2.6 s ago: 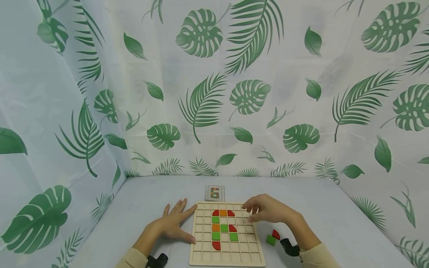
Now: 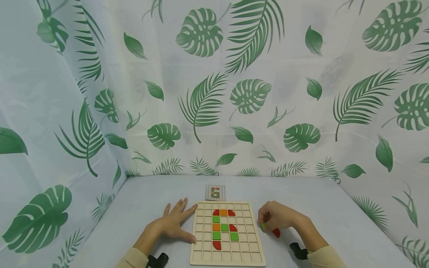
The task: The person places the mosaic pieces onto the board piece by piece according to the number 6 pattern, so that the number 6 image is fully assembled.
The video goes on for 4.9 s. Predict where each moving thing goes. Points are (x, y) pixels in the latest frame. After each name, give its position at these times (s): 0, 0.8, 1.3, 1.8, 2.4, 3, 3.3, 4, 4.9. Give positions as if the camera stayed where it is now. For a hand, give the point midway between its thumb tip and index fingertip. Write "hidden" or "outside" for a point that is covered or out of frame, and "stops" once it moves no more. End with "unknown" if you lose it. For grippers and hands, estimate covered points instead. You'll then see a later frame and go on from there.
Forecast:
green square mosaic tile: (264, 226) (236, 223) (227, 236) (226, 243) stops
red quarter-circle mosaic tile: (276, 233) (276, 233) (276, 233) (276, 233) (276, 233) (276, 233) (276, 231) (266, 222) (244, 219)
right hand: (269, 226) (241, 220) (233, 233) (232, 240) (235, 232) (279, 227) (282, 232) (275, 224) (250, 220)

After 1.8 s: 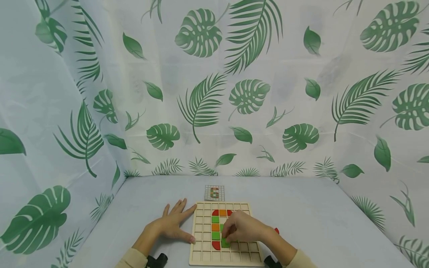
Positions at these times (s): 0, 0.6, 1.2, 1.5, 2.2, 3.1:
red quarter-circle mosaic tile: (276, 232) (276, 232) (276, 232) (275, 231) (265, 222) (243, 219)
right hand: (231, 240) (234, 232) (278, 227) (281, 232) (274, 224) (249, 220)

